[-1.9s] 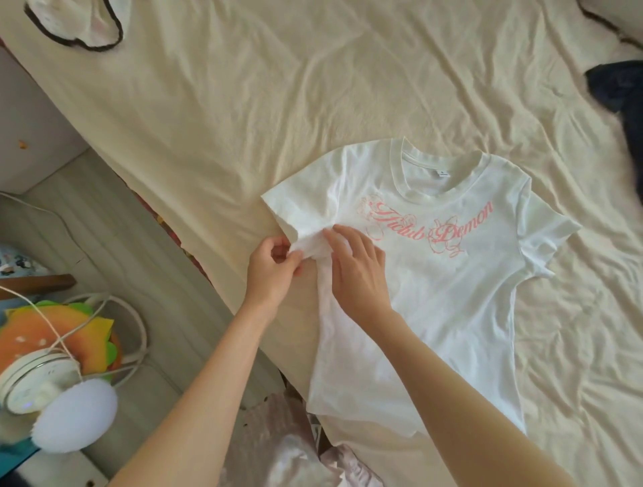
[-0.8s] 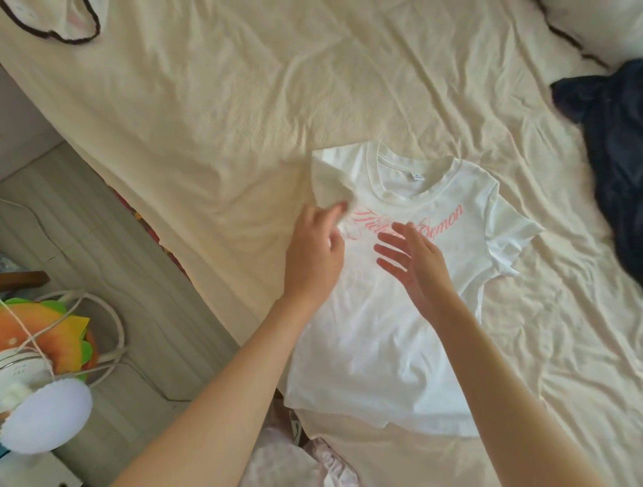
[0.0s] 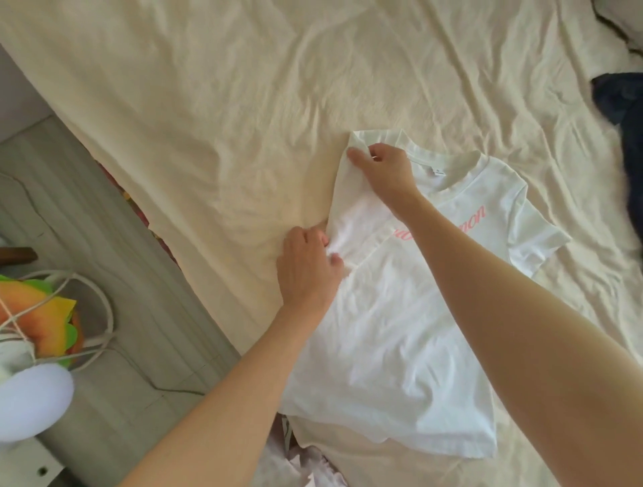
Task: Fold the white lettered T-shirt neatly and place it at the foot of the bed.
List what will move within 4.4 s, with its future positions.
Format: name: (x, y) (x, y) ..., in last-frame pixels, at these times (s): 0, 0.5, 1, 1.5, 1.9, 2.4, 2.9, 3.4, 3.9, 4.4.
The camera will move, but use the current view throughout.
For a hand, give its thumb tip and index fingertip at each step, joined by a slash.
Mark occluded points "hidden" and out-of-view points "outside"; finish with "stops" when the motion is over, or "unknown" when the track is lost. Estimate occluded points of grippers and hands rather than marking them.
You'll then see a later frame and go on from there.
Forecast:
white T-shirt with pink lettering: (410, 296) (408, 292) (401, 298) (403, 294) (425, 305) (424, 301) (423, 296) (421, 296) (415, 285) (398, 282)
left hand: (333, 250)/(321, 239) (322, 252)/(311, 236) (359, 217)/(363, 177) (417, 273)/(428, 239) (452, 173)/(456, 194) (517, 200)/(498, 206) (515, 187)/(513, 190) (491, 210)/(470, 191) (360, 263)/(347, 221) (318, 362)/(308, 353)
right hand: (350, 151)/(367, 167) (349, 151)/(359, 148) (384, 237)/(385, 209) (539, 270)/(526, 281) (486, 280)/(486, 266) (487, 285)/(470, 300) (496, 270)/(500, 272) (508, 286)/(520, 278) (474, 330)/(495, 302) (465, 411)/(470, 407)

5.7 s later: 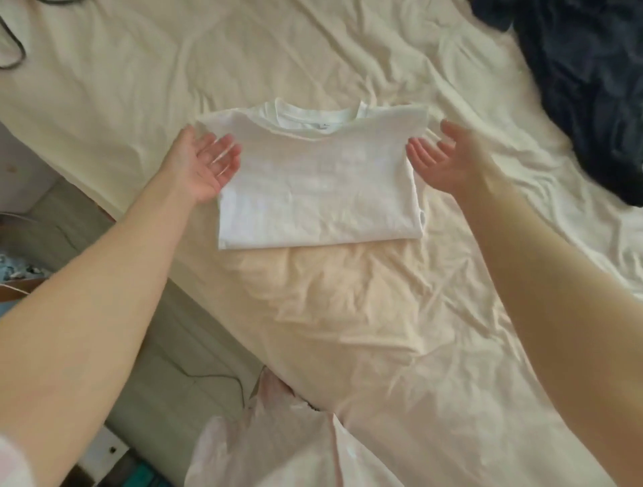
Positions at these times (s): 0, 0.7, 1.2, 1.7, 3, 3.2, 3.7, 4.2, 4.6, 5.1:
white T-shirt with pink lettering: (318, 179) (315, 178) (331, 237) (377, 231) (376, 295) (377, 287) (363, 257) (362, 258) (363, 259) (366, 265)
left hand: (194, 128)/(216, 134) (227, 234)/(224, 238) (248, 259)/(244, 262) (344, 309)/(348, 287) (335, 346)/(344, 347) (333, 322)/(344, 320) (352, 240)/(351, 214) (352, 261)/(353, 232) (312, 247)/(309, 249) (320, 249)/(318, 246)
right hand: (432, 128)/(428, 137) (406, 223)/(408, 220) (439, 308)/(435, 304) (420, 264)/(417, 266) (418, 338)/(416, 340) (431, 313)/(433, 332) (380, 245)/(377, 221) (373, 250)/(373, 226) (414, 236)/(410, 250) (408, 255)/(402, 253)

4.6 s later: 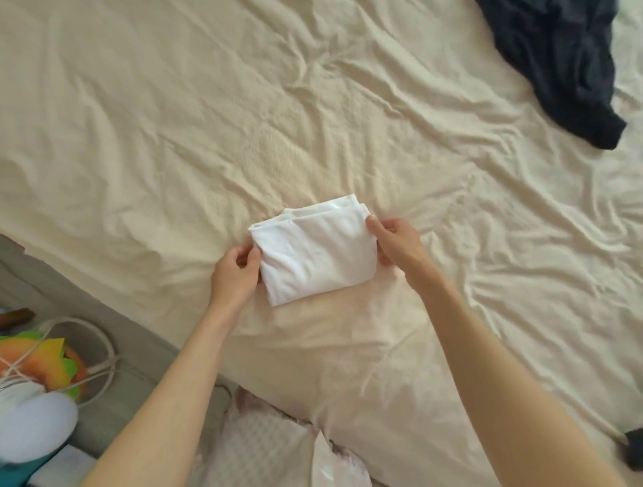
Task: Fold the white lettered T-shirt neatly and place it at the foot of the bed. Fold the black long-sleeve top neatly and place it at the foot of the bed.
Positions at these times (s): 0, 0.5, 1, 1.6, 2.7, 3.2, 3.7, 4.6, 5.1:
white T-shirt with pink lettering: (314, 251) (315, 259) (307, 385) outside outside outside outside outside outside
left hand: (254, 246)/(254, 249) (259, 249)/(258, 245) (242, 358)/(245, 348) outside outside outside outside outside outside
right hand: (368, 217)/(368, 233) (360, 241)/(355, 239) (365, 384)/(358, 369) outside outside outside outside outside outside

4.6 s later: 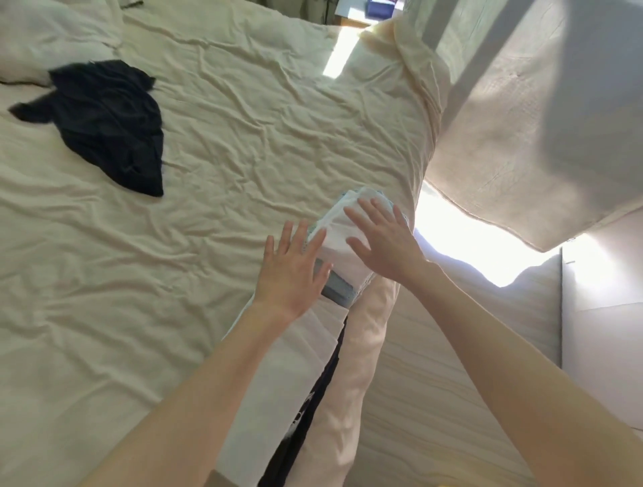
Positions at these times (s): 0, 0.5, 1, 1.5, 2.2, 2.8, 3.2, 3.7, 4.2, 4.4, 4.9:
black long-sleeve top: (111, 120) (111, 120) (111, 120) (111, 120) (111, 120) (106, 121) (41, 136) outside outside outside hidden
left hand: (326, 258)/(321, 222) outside unknown
right hand: (348, 235)/(347, 203) outside unknown

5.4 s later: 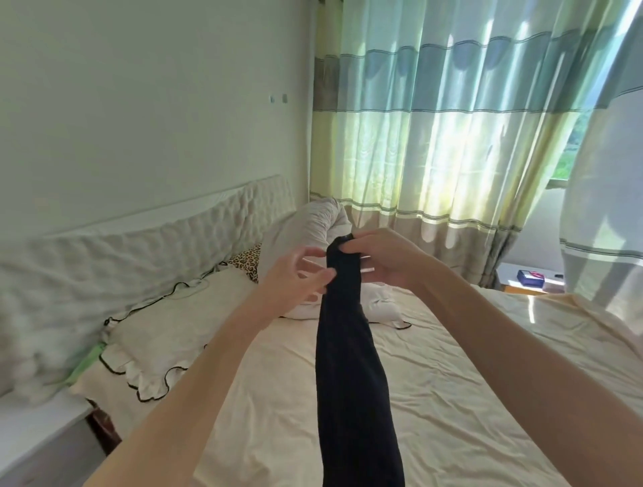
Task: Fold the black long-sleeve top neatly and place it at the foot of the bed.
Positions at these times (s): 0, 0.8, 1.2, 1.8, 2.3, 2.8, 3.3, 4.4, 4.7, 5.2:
black long-sleeve top: (354, 387) (326, 342) (333, 345) (328, 348) (349, 412) (377, 452) (419, 452) (337, 437) (340, 455) (342, 468)
left hand: (334, 270)/(330, 255) (241, 262)/(256, 258) (250, 259)/(250, 257) (257, 259)/(273, 255) (283, 342)/(281, 339) (279, 366)/(282, 370) (296, 307)/(300, 305) (302, 347)/(292, 350) (302, 369)/(296, 362) (286, 486)/(279, 485)
right hand: (336, 252)/(331, 254) (435, 220)/(422, 222) (417, 235)/(398, 241) (422, 267)/(423, 268) (420, 339)/(438, 346) (461, 362)/(486, 391) (527, 298)/(537, 320) (374, 351)/(376, 354) (371, 373)/(374, 368) outside

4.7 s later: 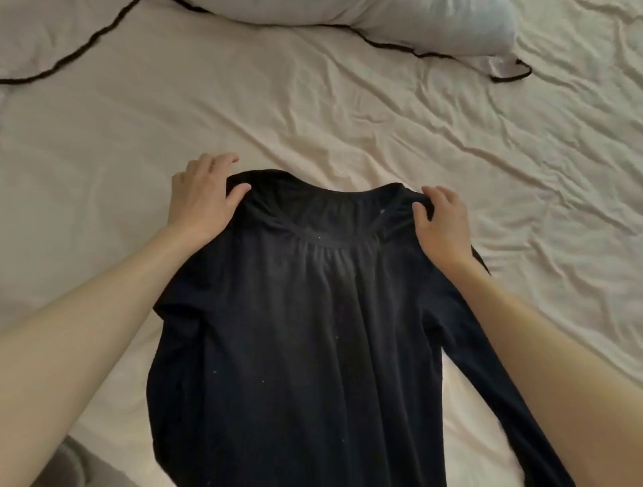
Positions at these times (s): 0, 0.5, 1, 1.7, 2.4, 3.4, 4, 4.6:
black long-sleeve top: (321, 362) (322, 397) (322, 408) (319, 403) (318, 437) (327, 435) (311, 425) (298, 432)
left hand: (244, 181)/(230, 158) (199, 446)/(188, 435) outside outside outside outside (110, 433)/(119, 415) (58, 391)/(70, 365)
right hand: (418, 203)/(425, 188) (434, 461)/(451, 440) outside outside outside outside (226, 455)/(241, 399) (236, 437)/(248, 386)

